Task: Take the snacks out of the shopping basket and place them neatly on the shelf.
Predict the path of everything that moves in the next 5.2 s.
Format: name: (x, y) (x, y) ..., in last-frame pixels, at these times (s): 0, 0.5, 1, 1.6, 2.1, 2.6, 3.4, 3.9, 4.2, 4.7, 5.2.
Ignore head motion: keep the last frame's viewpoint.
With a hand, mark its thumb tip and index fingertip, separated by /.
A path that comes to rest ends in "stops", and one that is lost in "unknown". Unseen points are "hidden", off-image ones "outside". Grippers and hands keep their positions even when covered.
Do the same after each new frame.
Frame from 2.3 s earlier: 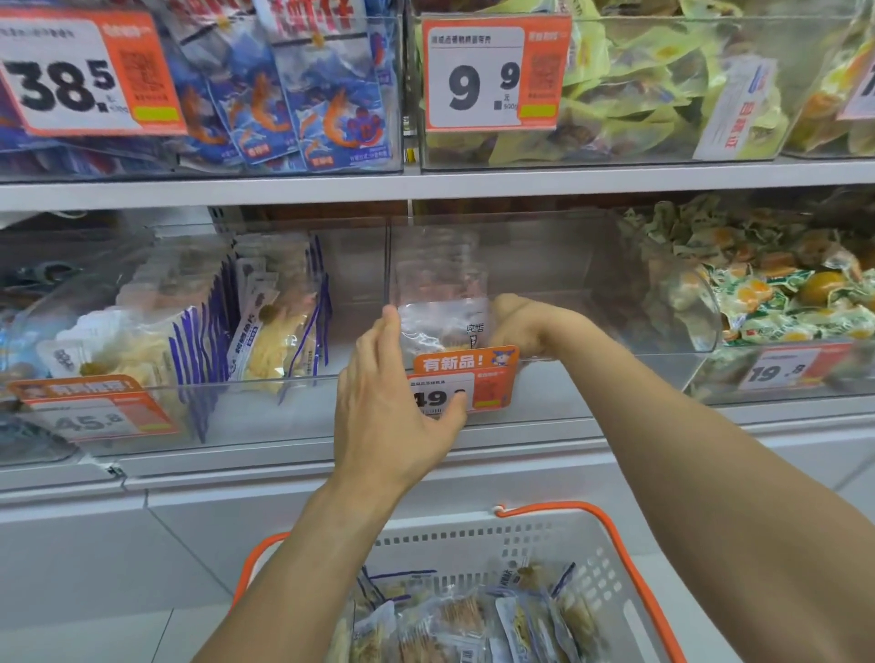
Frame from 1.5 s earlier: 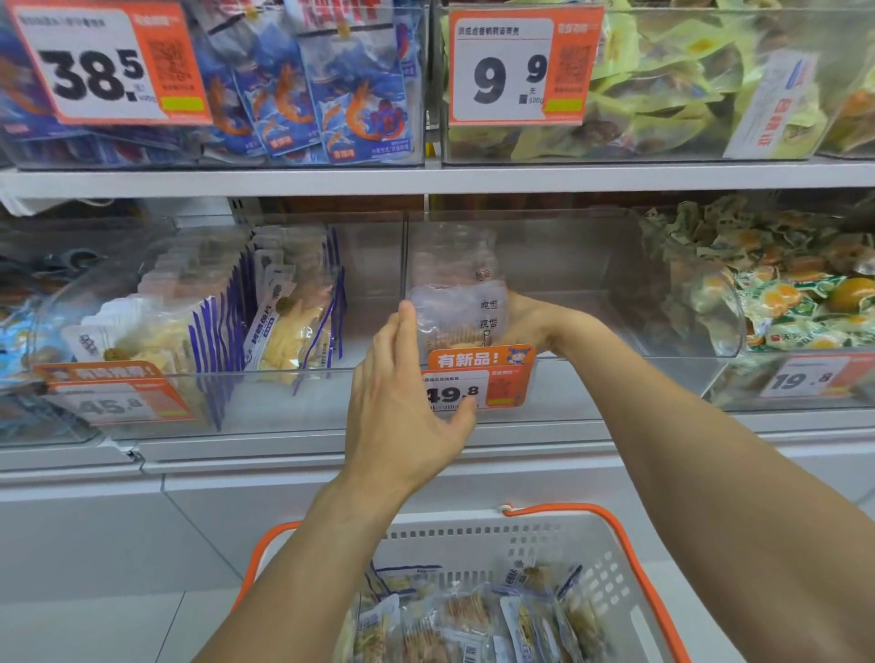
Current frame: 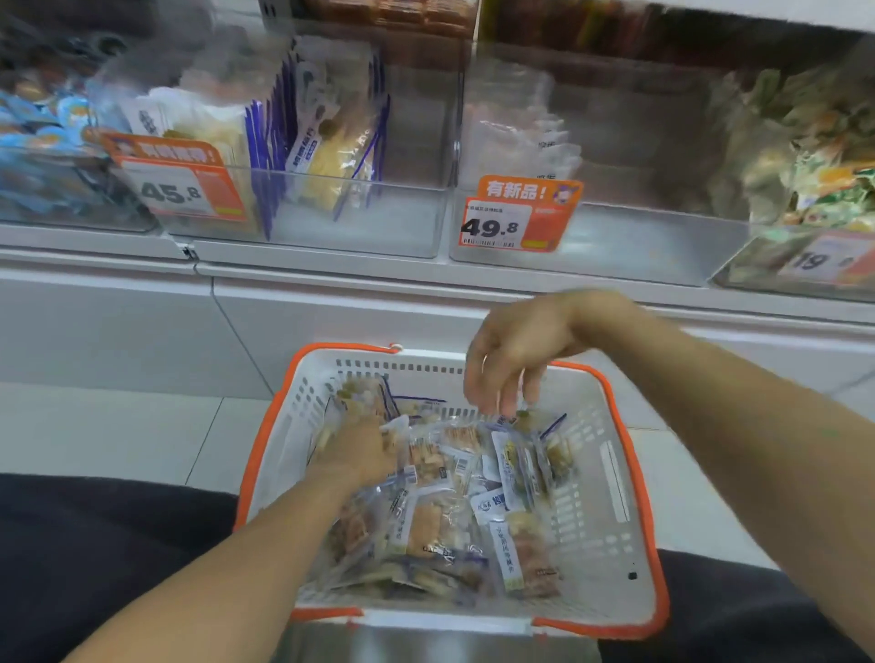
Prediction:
purple-edged fish fillet packet: hidden (371, 454) (396, 398) (403, 308) (315, 112) (329, 142) (325, 140) (329, 150) stops
left hand: (395, 450)/(381, 425) (375, 487)/(369, 454) (386, 381)/(398, 393) (394, 290)/(391, 285) (280, 199)/(246, 113) (284, 196)/(247, 105) (283, 194)/(245, 103) (278, 174)/(259, 126) (399, 340)/(378, 359) (454, 521)/(449, 470) (466, 507)/(470, 499)
right hand: (487, 401)/(480, 402) (384, 463)/(390, 461) (424, 432)/(405, 411) (418, 318)/(455, 273) (335, 93)/(362, 67) (331, 149)/(365, 128) (317, 163)/(374, 124) (326, 112)/(346, 112) (417, 290)/(411, 281) (520, 516)/(519, 465) (480, 522)/(504, 481)

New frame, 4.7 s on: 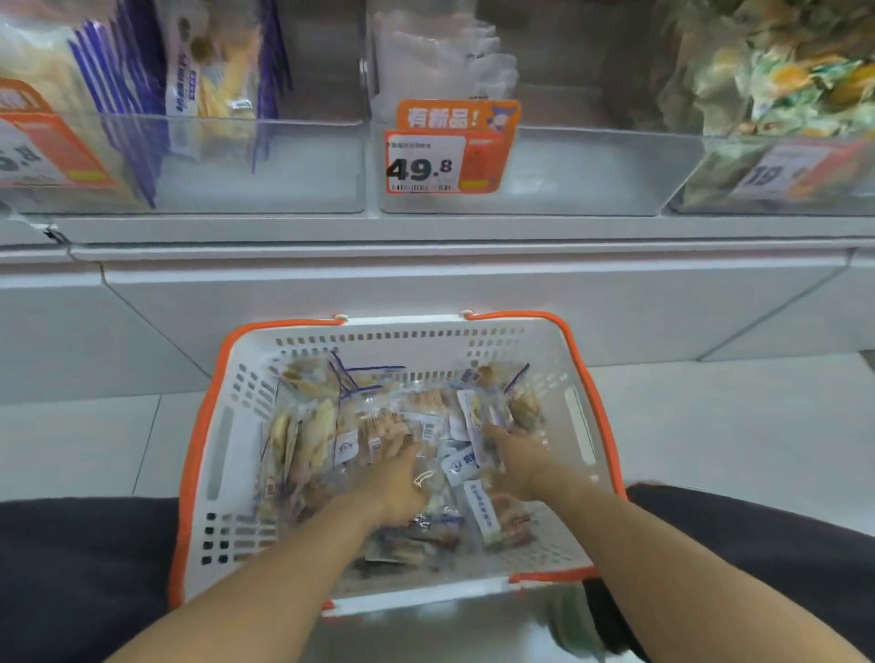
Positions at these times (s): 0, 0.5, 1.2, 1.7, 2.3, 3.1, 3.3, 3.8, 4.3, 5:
purple-edged fish fillet packet: (484, 421) (487, 422) (427, 393) (355, 315) outside (209, 77) (199, 71) (206, 78) stops
purple-edged fish fillet packet: hidden hidden hidden hidden hidden hidden hidden (319, 426) (319, 426) (356, 420)
left hand: (427, 486)/(418, 435) (438, 470)/(442, 461) (394, 366)/(404, 369) (308, 293)/(319, 282) (161, 132)/(60, 34) (169, 129)/(68, 15) (168, 126)/(66, 12) (76, 76)/(66, 51) (345, 466)/(318, 426) (357, 466)/(373, 448)
right hand: (493, 470)/(488, 420) (455, 483)/(475, 438) (448, 382)/(441, 386) (395, 317)/(403, 293) (204, 60)/(237, 46) (206, 115)/(269, 59) (206, 126)/(252, 68) (210, 17)/outside (378, 445)/(371, 439) (364, 430)/(371, 433)

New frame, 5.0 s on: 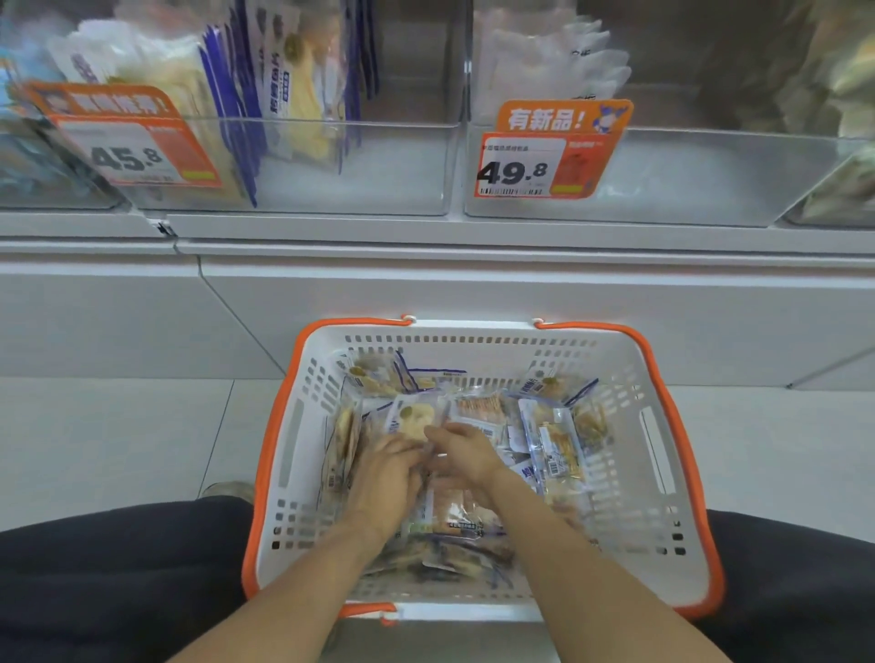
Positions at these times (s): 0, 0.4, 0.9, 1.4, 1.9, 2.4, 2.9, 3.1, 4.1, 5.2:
purple-edged fish fillet packet: (414, 421) (455, 427) (421, 392) (368, 21) (310, 98) (310, 89) (298, 100) stops
clear packet of orange-brown snack: hidden hidden hidden hidden hidden hidden hidden (407, 492) (453, 514) (487, 523)
left hand: (414, 468)/(430, 451) (433, 437)/(425, 416) (401, 376)/(388, 389) (244, 116)/(216, 30) (271, 151)/(200, 46) (271, 145)/(200, 32) (231, 113)/(223, 62) (306, 226)/(323, 222) (455, 534)/(433, 533) (479, 506)/(470, 502)
right hand: (423, 433)/(428, 435) (463, 450)/(463, 448) (452, 384)/(440, 383) (375, 65)/(387, 48) (309, 92)/(359, 94) (297, 130)/(350, 94) (305, 36)/outside (330, 128)/(326, 111) (475, 543)/(460, 534) (497, 484)/(506, 493)

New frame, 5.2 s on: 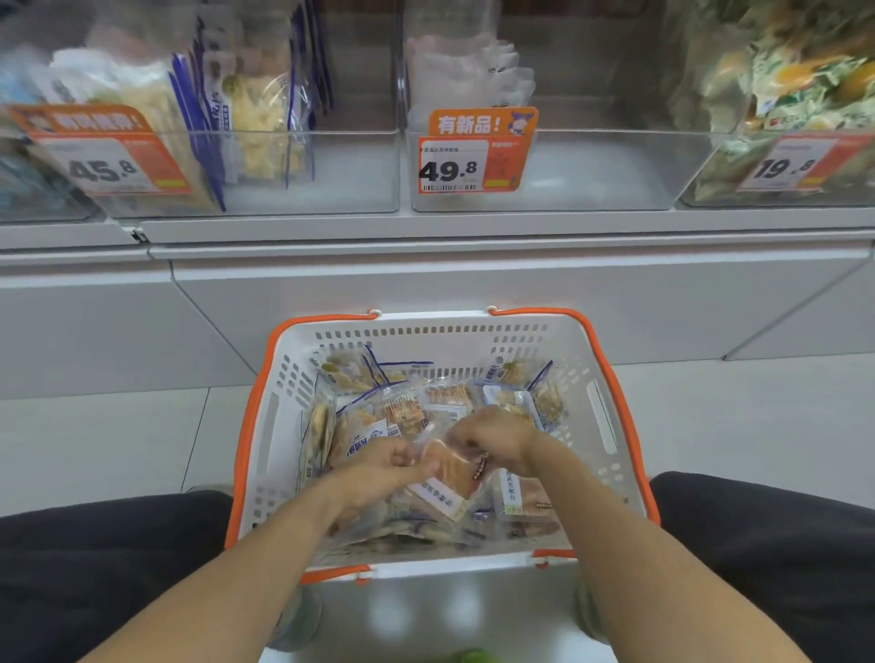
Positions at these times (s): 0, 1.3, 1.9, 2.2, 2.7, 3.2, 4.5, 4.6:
clear packet of orange-brown snack: (448, 474) (621, 5) (536, 47) (530, 46) stops
clear packet of orange-brown snack: hidden hidden hidden hidden hidden (459, 448) (453, 325) (454, 316)
left hand: (443, 467)/(437, 468) (491, 134)/(481, 65) (498, 129)/(477, 71) (497, 131)/(480, 68) (448, 149)/(449, 160) (452, 465)/(449, 436) (446, 346)/(433, 338) (447, 350)/(436, 334)
right hand: (460, 449)/(468, 454) (627, 39)/(654, 31) (541, 46)/(554, 67) (530, 40)/(558, 69) (585, 78)/(589, 85) (485, 466)/(470, 423) (463, 324)/(467, 326) (460, 321)/(456, 321)

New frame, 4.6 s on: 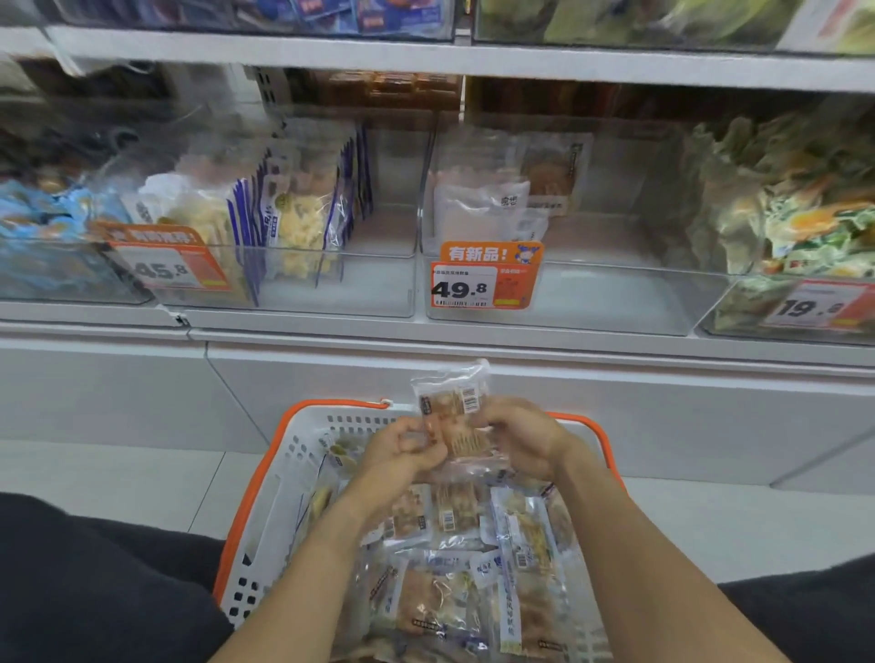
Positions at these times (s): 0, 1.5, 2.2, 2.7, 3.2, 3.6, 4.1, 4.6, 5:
clear packet of orange-brown snack: (458, 420) (562, 271) (611, 176) (553, 175) (555, 182) stops
clear packet of orange-brown snack: hidden hidden hidden hidden hidden hidden hidden (414, 522) (412, 460)
left hand: (447, 456)/(438, 437) (514, 306)/(499, 281) (497, 275)/(427, 194) (487, 283)/(414, 196) (493, 269)/(423, 185) (405, 448)/(392, 434) (370, 525)/(366, 525) (399, 491)/(425, 481) (381, 419)/(382, 410)
right hand: (462, 428)/(459, 426) (585, 302)/(582, 273) (636, 177)/(648, 167) (575, 188)/(582, 192) (589, 172)/(603, 171) (468, 376)/(469, 372) (408, 535)/(403, 535) (411, 467)/(395, 503) (456, 408)/(414, 454)

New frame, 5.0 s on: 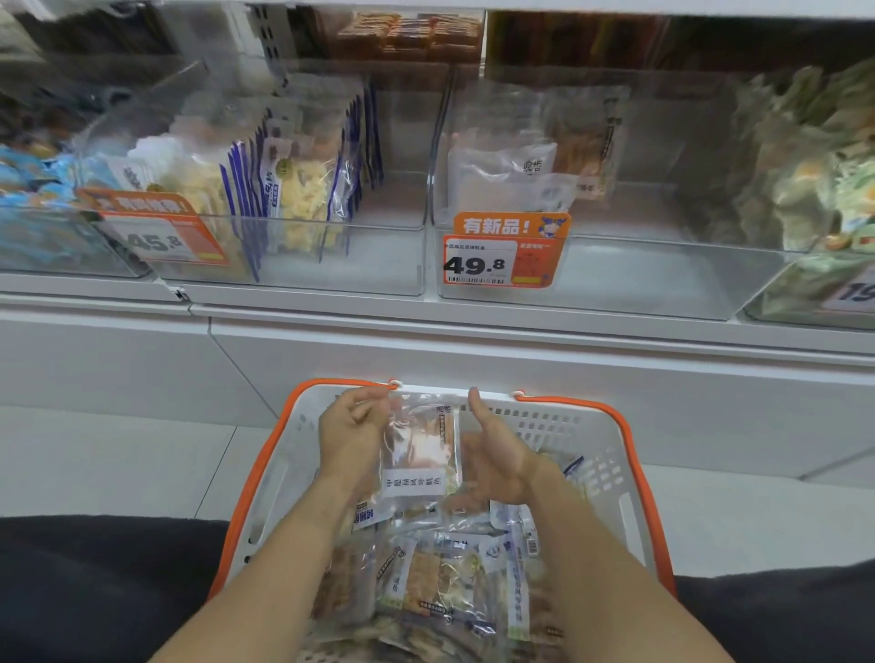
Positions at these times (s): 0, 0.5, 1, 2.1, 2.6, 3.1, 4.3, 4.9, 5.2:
clear packet of orange-brown snack: (421, 446) (430, 410) (716, 168) (589, 155) (588, 189) (588, 189) (588, 189) (588, 189) hidden
purple-edged fish fillet packet: hidden hidden hidden hidden hidden hidden (433, 430) (306, 173) (295, 176)
left hand: (388, 405)/(389, 396) (420, 407)/(415, 402) (504, 232)/(431, 142) (504, 251)/(419, 165) (512, 239)/(429, 151) (439, 466)/(437, 466) (392, 428)/(414, 434) (256, 211)/(249, 204) (253, 243)/(206, 155)
right hand: (467, 394)/(423, 441) (440, 430)/(433, 414) (693, 194)/(705, 188) (575, 189)/(626, 142) (605, 176)/(632, 182) (513, 482)/(528, 474) (438, 442)/(430, 429) (311, 220)/(350, 242) (296, 193)/(344, 183)

